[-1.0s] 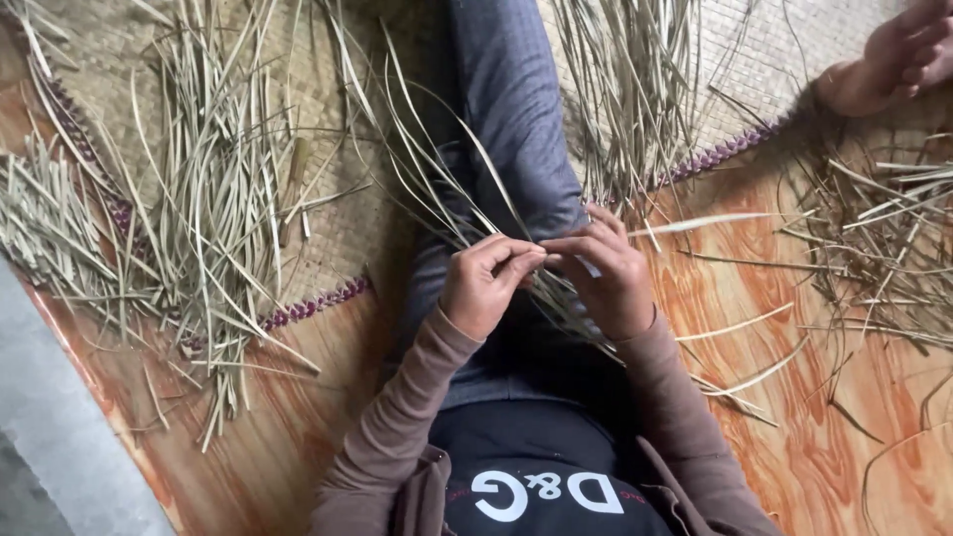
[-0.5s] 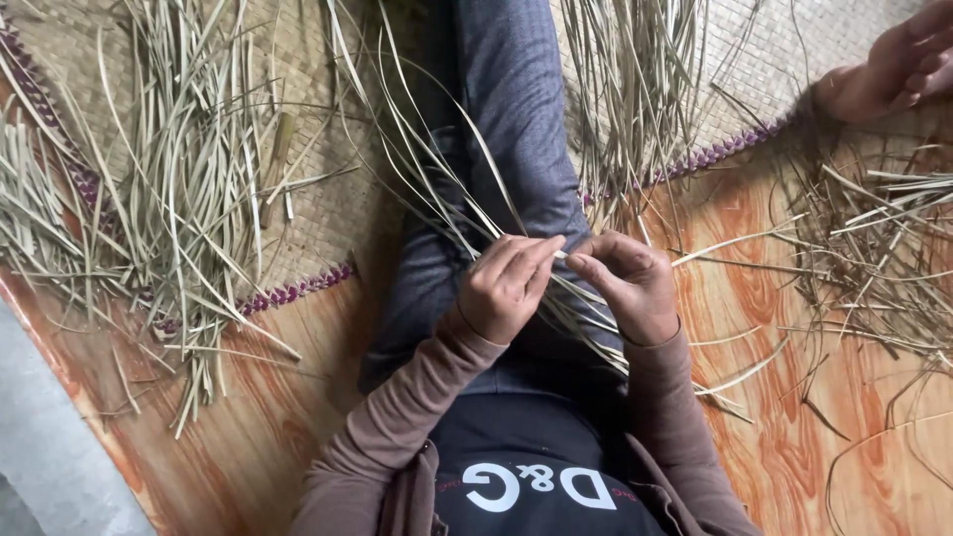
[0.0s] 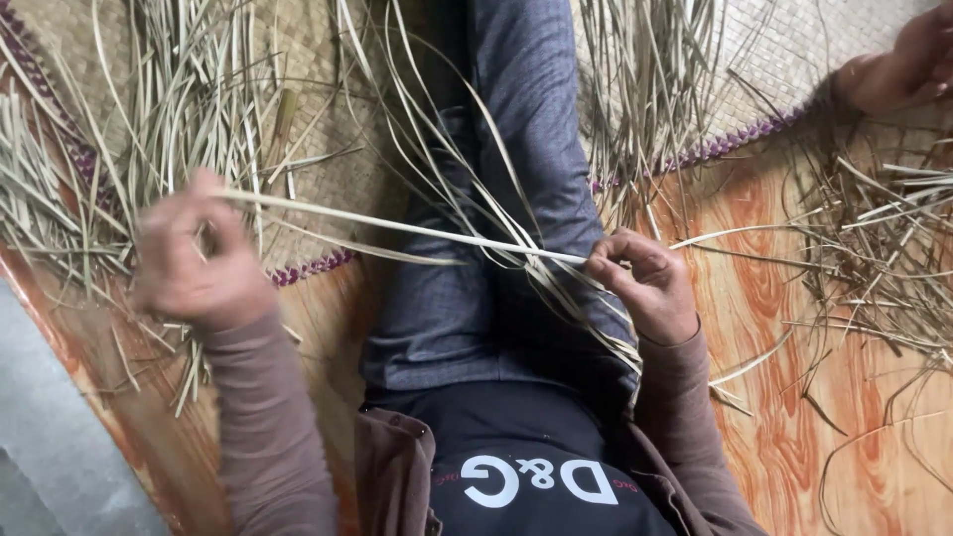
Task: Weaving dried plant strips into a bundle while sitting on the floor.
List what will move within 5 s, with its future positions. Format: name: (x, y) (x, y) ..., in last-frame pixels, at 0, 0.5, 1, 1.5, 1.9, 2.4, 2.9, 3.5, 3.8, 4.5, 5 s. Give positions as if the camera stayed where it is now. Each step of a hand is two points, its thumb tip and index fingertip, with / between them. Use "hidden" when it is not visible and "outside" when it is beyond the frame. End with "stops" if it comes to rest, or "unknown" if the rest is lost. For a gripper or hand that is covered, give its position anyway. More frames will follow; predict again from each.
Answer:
long dried plant strip: (417, 231) (451, 189) (418, 208) (410, 224) (416, 188) (413, 222) (320, 200) (324, 193) (399, 267) (425, 262) (421, 269)
partly woven bundle of strips: (533, 262) (533, 262) (533, 262) (533, 262) (533, 262) (533, 262) (533, 262) (533, 262) (533, 262) (509, 265) (509, 262)
left hand: (190, 171)/(204, 195) (26, 306)/(34, 307) (552, 280)/(551, 263) (545, 262)/(537, 257) (524, 258)/(520, 252) (133, 226)/(140, 211) (309, 198)/(300, 168) (531, 280)/(526, 278) (374, 264)/(376, 266) (512, 273)/(507, 255) (513, 266)/(515, 259)
right hand: (590, 270)/(591, 268) (636, 240)/(640, 246) (554, 256)/(551, 255) (547, 263)/(548, 250) (541, 258)/(543, 253) (671, 228)/(677, 234) (710, 212)/(706, 219) (541, 279)/(549, 272) (550, 256)/(557, 255) (524, 266)/(530, 260) (518, 260)/(523, 256)

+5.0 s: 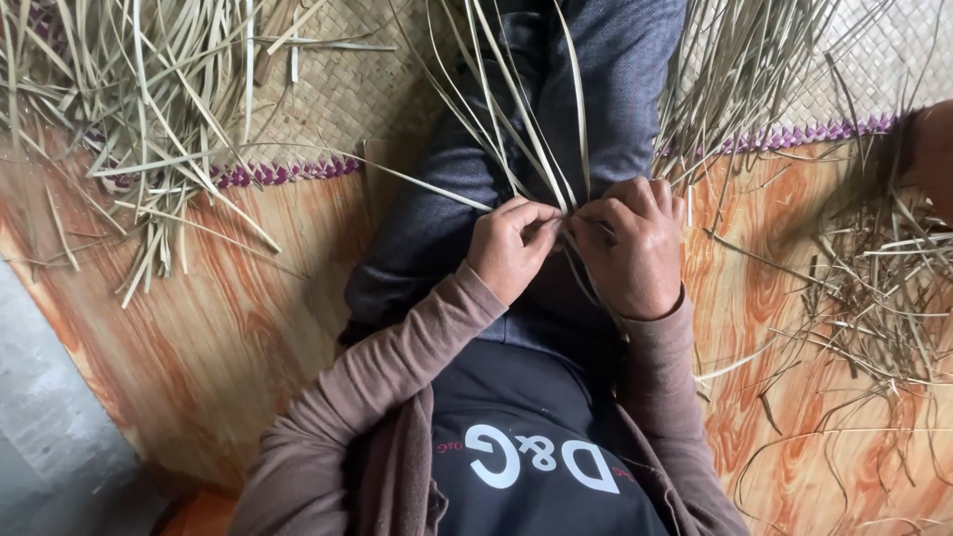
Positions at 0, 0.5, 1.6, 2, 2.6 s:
right hand: (572, 219)/(583, 217) (592, 211)/(608, 213) (574, 254)/(580, 262) (575, 254)/(579, 261) (583, 251)/(595, 241)

